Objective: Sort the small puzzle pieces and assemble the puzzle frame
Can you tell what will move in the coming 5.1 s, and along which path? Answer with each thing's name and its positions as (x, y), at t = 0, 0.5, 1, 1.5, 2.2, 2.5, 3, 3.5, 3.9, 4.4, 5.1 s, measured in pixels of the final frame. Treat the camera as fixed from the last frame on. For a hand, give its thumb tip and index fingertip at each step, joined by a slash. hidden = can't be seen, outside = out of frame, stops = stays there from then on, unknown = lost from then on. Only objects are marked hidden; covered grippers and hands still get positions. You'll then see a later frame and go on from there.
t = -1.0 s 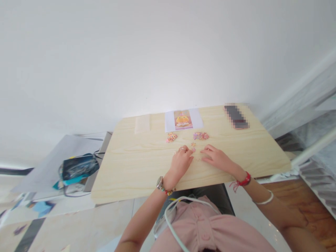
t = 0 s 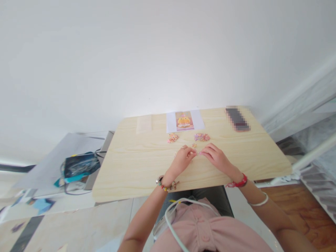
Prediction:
small puzzle piece: (199, 153) (181, 146) (169, 139) hidden hidden hidden hidden hidden hidden hidden hidden
small puzzle piece: hidden hidden hidden hidden (193, 153) (194, 153) (194, 150) (198, 146) (207, 137) hidden hidden
left hand: (195, 154)/(195, 155) (176, 147)/(178, 149) (167, 139)/(168, 139) (167, 148)/(169, 145) (191, 153)/(191, 153) (191, 153)/(191, 153) (190, 152)/(191, 152) (195, 147)/(195, 147) (203, 137)/(203, 138) (185, 151)/(186, 148) (191, 153)/(192, 151)
right hand: (204, 153)/(201, 155) (185, 145)/(185, 147) (171, 138)/(172, 139) (192, 148)/(190, 149) (195, 154)/(197, 154) (195, 153)/(197, 154) (198, 150)/(196, 151) (202, 147)/(200, 149) (210, 137)/(208, 139) (200, 153)/(197, 151) (196, 149)/(195, 152)

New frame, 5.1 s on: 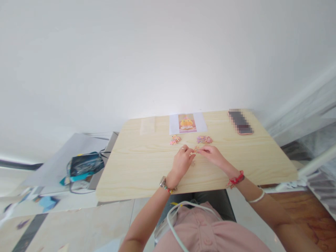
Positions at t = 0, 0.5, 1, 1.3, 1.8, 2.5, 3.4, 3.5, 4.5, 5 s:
small puzzle piece: (196, 153) (197, 152) (197, 154) (198, 154) (198, 153) (208, 143) hidden hidden hidden hidden
small puzzle piece: hidden hidden hidden hidden hidden hidden (191, 154) (192, 153) (193, 148) (173, 143)
left hand: (194, 155)/(194, 154) (194, 153)/(194, 154) (194, 156)/(195, 154) (196, 155)/(197, 155) (195, 155)/(197, 153) (205, 147)/(207, 142) (186, 155)/(188, 154) (187, 155)/(189, 154) (190, 150)/(190, 150) (169, 146)/(170, 146)
right hand: (198, 151)/(198, 154) (200, 153)/(199, 154) (201, 158)/(199, 157) (199, 154)/(199, 157) (201, 157)/(200, 155) (210, 146)/(209, 144) (194, 152)/(193, 155) (195, 152)/(194, 155) (197, 149)/(196, 151) (180, 145)/(181, 145)

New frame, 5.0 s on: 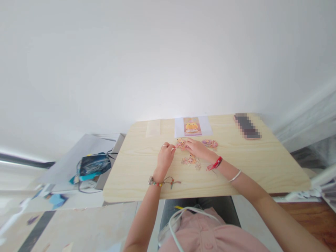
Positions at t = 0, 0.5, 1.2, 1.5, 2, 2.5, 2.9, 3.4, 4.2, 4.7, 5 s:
small puzzle piece: hidden hidden (192, 154) (202, 151) (210, 148) (182, 142) (179, 143) hidden hidden hidden hidden
small puzzle piece: hidden hidden hidden hidden hidden hidden hidden hidden (201, 150) (194, 148) (182, 143)
left hand: (174, 149)/(175, 149) (182, 157)/(183, 154) (188, 155)/(190, 154) (199, 153)/(199, 151) (204, 152)/(205, 148) (179, 144)/(179, 144) (177, 145)/(178, 145) (181, 154)/(183, 151) (198, 151)/(198, 151) (190, 150)/(191, 151) (179, 146)/(180, 146)
right hand: (185, 148)/(186, 148) (191, 149)/(191, 150) (195, 156)/(194, 155) (206, 154)/(204, 152) (215, 150)/(211, 148) (185, 143)/(185, 143) (182, 145)/(184, 145) (206, 151)/(204, 151) (204, 151)/(203, 152) (197, 149)/(198, 150) (187, 144)/(187, 145)

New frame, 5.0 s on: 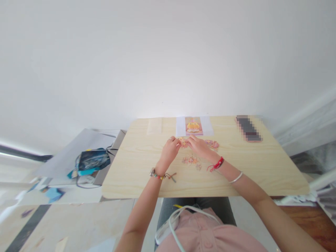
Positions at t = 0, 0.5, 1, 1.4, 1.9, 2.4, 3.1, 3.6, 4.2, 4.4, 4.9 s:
small puzzle piece: hidden hidden (191, 155) (193, 154) (195, 153) (198, 152) (214, 149) (195, 145) (183, 145) hidden hidden
left hand: (180, 145)/(181, 145) (177, 144)/(178, 143) (186, 156)/(188, 154) (191, 154)/(191, 157) (191, 153)/(191, 155) (191, 152)/(191, 154) (211, 151)/(210, 151) (192, 145)/(191, 146) (179, 147)/(179, 148) (180, 156)/(180, 155) (184, 159)/(185, 157)
right hand: (188, 143)/(188, 145) (186, 141)/(186, 143) (194, 157)/(195, 156) (196, 153)/(196, 156) (198, 154)/(197, 154) (200, 153)/(198, 154) (219, 152)/(216, 153) (200, 147)/(199, 148) (189, 146)/(189, 147) (189, 145)/(190, 147) (193, 155)/(190, 155)

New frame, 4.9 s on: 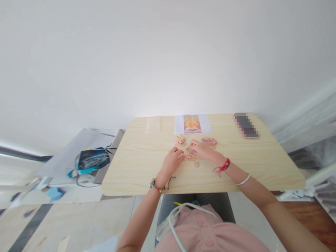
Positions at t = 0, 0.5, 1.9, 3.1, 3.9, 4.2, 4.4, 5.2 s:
small puzzle piece: (186, 153) (189, 150) (188, 146) (198, 149) (210, 145) (211, 146) hidden hidden
left hand: (183, 156)/(184, 155) (186, 151)/(186, 153) (188, 148)/(188, 146) (194, 150)/(194, 151) (207, 146)/(207, 147) (206, 147)/(206, 146) (197, 147)/(197, 146) (189, 158)/(190, 159)
right hand: (191, 153)/(188, 153) (192, 149)/(192, 151) (207, 154)/(205, 155) (202, 150)/(201, 151) (215, 148)/(213, 150) (217, 148)/(216, 150) (217, 148)/(215, 149) (196, 157)/(196, 157)

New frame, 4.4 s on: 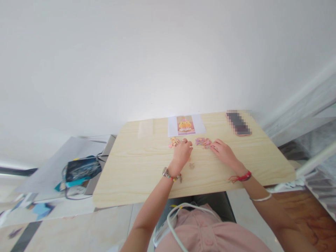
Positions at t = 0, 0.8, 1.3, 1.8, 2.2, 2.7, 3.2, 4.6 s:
small puzzle piece: hidden (188, 158) (190, 156) (178, 143) hidden hidden hidden hidden
small puzzle piece: hidden hidden hidden hidden (179, 161) (184, 157) (181, 150) hidden
left hand: (191, 148)/(191, 147) (184, 160)/(185, 160) (186, 158)/(187, 159) (174, 146)/(174, 147) (176, 159)/(175, 157) (182, 160)/(181, 161) (178, 152)/(178, 153) (183, 159)/(182, 159)
right hand: (211, 148)/(209, 149) (191, 158)/(192, 158) (194, 155)/(193, 158) (183, 143)/(182, 145) (187, 153)/(185, 152) (186, 158)/(186, 158) (186, 151)/(184, 151) (186, 159)/(186, 158)

